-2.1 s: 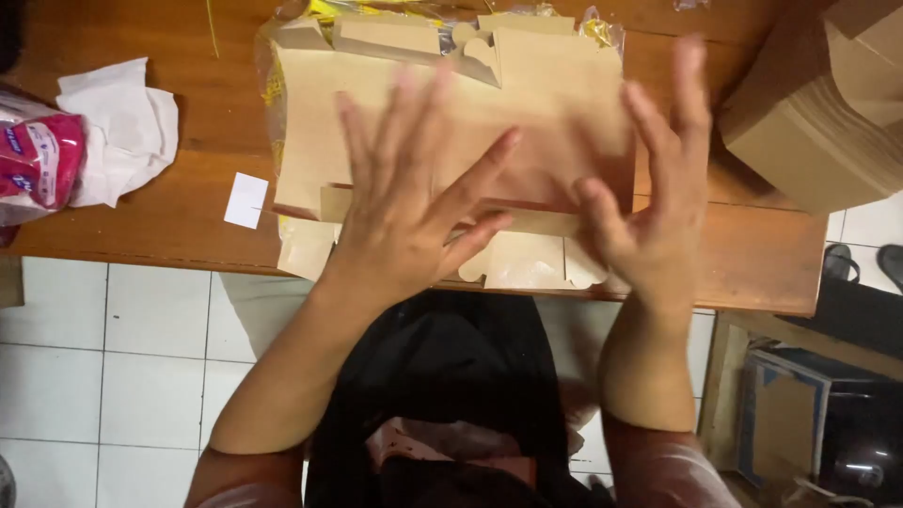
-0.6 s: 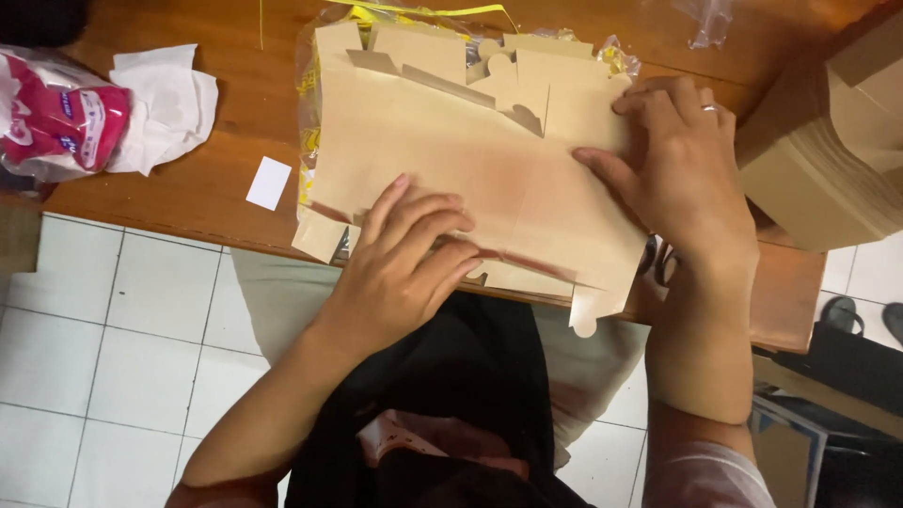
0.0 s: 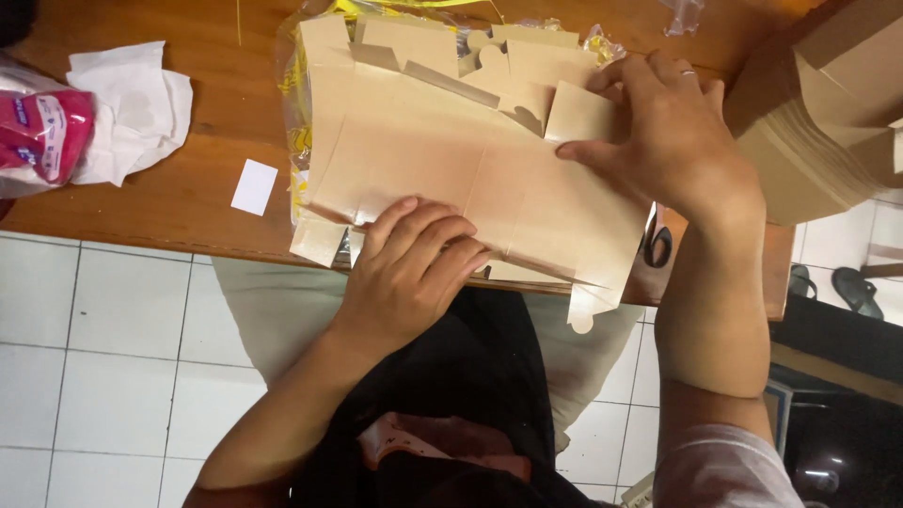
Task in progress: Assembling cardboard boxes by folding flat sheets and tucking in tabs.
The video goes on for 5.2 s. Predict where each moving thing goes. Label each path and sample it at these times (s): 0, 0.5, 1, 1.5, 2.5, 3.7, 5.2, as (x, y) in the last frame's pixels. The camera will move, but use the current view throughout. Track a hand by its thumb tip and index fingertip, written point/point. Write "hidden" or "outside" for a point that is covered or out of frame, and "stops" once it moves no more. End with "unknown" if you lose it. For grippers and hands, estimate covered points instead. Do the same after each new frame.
brown die-cut cardboard box blank: (473, 181) (463, 175) (470, 176) (480, 170) (477, 173) (476, 162) (451, 159)
left hand: (489, 247)/(471, 245) (481, 241)/(468, 245) (525, 210)/(562, 183) (517, 202)/(559, 157) (500, 190)/(552, 162) (529, 181)/(557, 171) (525, 288)/(509, 263)
right hand: (558, 152)/(597, 91) (579, 169)/(555, 144) (583, 189)/(578, 173) (579, 190)/(572, 157) (635, 171)/(621, 155) (629, 193)/(649, 151) (550, 266)/(542, 257)

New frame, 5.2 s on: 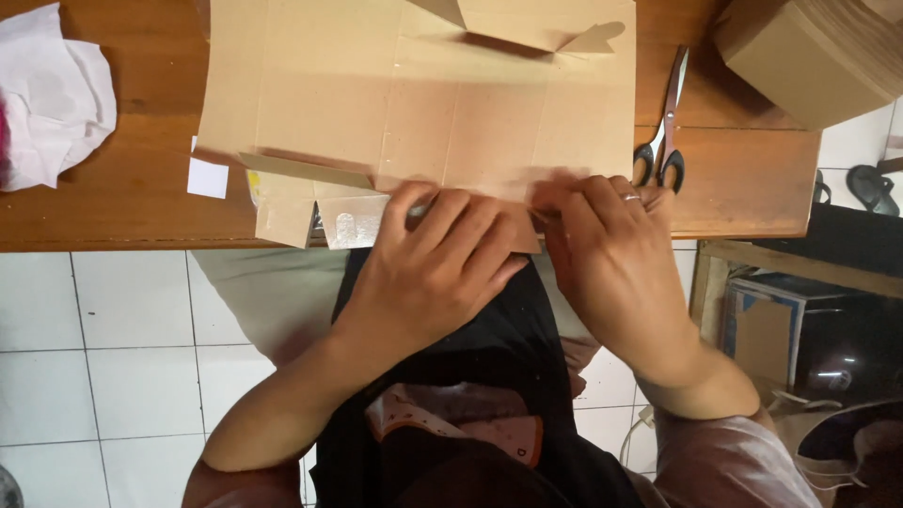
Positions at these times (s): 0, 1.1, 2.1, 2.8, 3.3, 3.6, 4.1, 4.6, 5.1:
brown die-cut cardboard box blank: (420, 106) (437, 104) (481, 108) (497, 94) (497, 93) (498, 98) (495, 100) (495, 137) (502, 135)
left hand: (523, 247)/(502, 221) (555, 182)/(542, 141) (435, 240)/(427, 262) (448, 212)/(437, 201) (501, 243)/(499, 178) (477, 257)/(459, 188) (378, 230)/(369, 198) (365, 233)/(393, 236) (399, 229)/(418, 212)
right hand: (550, 217)/(540, 208) (624, 120)/(678, 56) (597, 251)/(573, 193) (560, 222)/(574, 208) (527, 221)/(518, 201) (562, 222)/(559, 187) (567, 240)/(594, 184) (596, 292)/(593, 281) (658, 256)/(593, 205)

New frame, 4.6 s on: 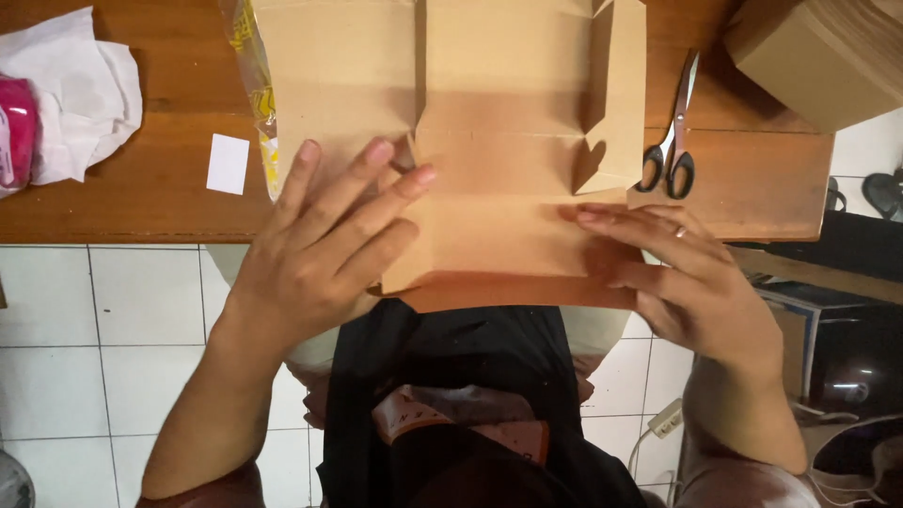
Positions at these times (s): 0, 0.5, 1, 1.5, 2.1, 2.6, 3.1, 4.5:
brown die-cut cardboard box blank: (508, 134) (514, 133) (526, 97) (512, 81) (504, 87) (510, 153) (526, 157) (515, 79)
left hand: (381, 226)/(407, 230) (413, 224)/(432, 207) (467, 186)/(428, 134) (497, 190)/(503, 162) (456, 232)/(439, 171) (353, 225)/(418, 206) (381, 191)/(440, 170) (504, 190)/(504, 129)
right hand: (606, 289)/(603, 278) (669, 254)/(604, 202) (601, 188)/(611, 223) (548, 150)/(678, 74) (579, 184)/(656, 94) (626, 224)/(619, 256) (616, 207)/(592, 170) (538, 163)/(556, 108)

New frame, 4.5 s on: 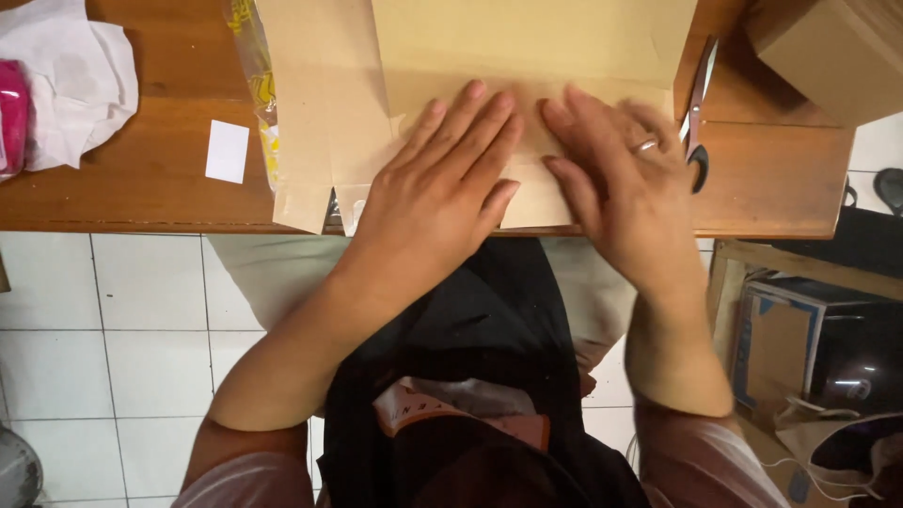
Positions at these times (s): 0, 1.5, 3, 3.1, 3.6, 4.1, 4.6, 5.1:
brown die-cut cardboard box blank: (529, 63) (515, 100) (508, 138) (510, 146) (504, 158) (506, 149) (548, 34) outside
left hand: (514, 181)/(516, 117) (390, 74)/outside unknown
right hand: (551, 154)/(572, 95) (740, 84)/(750, 35) outside/(643, 3) (641, 9)/(623, 24) (527, 49)/outside (586, 76)/(625, 7) outside outside

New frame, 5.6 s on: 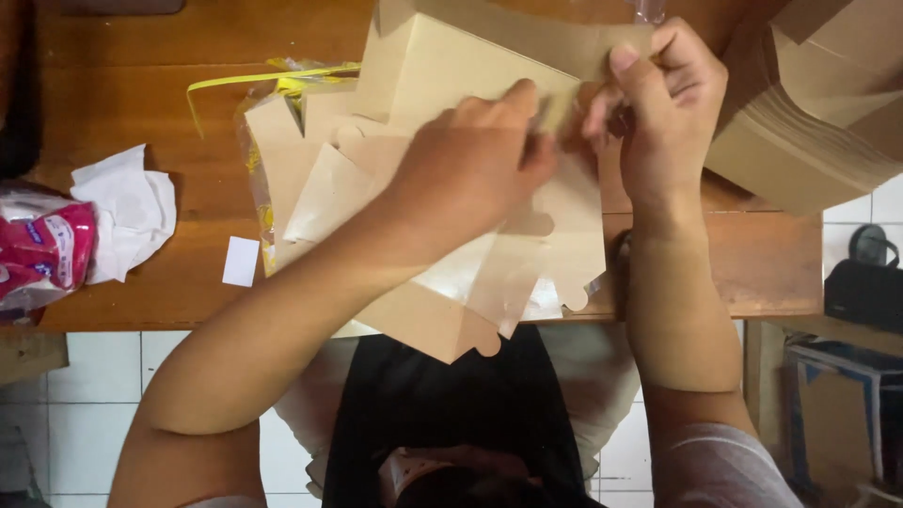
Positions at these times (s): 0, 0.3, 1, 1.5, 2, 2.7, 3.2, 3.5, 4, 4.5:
brown die-cut cardboard box blank: (466, 162) (471, 139) (460, 111) (477, 117) (458, 119) (452, 113) (441, 104) (442, 92) (515, 93) (530, 115)
left hand: (550, 141)/(520, 132) (541, 122)/(524, 116) (534, 54)/(513, 62) (534, 74)/(537, 79) (546, 87)/(541, 79) (548, 90)/(541, 80) (541, 89)/(543, 74) (517, 78)/(538, 84) (552, 125)/(576, 54) (461, 60)/(464, 65)
right hand: (612, 43)/(624, 79) (565, 69)/(574, 25) (546, 84)/(552, 23) (596, 55)/(605, 37) (582, 61)/(579, 63) (573, 66)/(584, 63) (575, 70)/(592, 66) (565, 73)/(567, 67) (657, 26)/(670, 57) unknown

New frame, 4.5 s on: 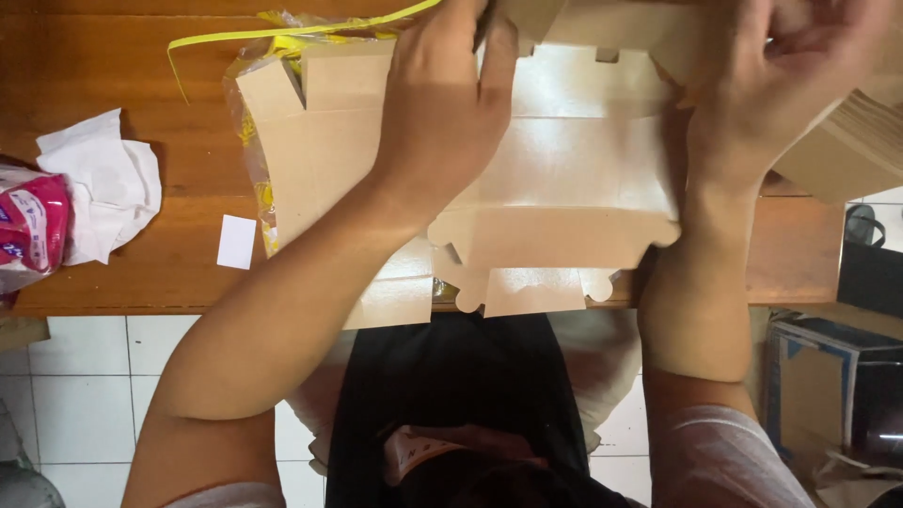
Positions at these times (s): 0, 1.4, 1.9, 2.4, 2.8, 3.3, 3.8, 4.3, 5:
brown die-cut cardboard box blank: (571, 92) (611, 119) (598, 121) (601, 128) (602, 118) (597, 132) (587, 130) (599, 131) (593, 137)
left hand: (497, 24)/(499, 30) (556, 19)/outside (581, 44)/(585, 25) (587, 45)/(583, 37) (589, 52)/(589, 35) (592, 70)/outside (584, 66)/outside (521, 44)/outside (501, 12)/outside

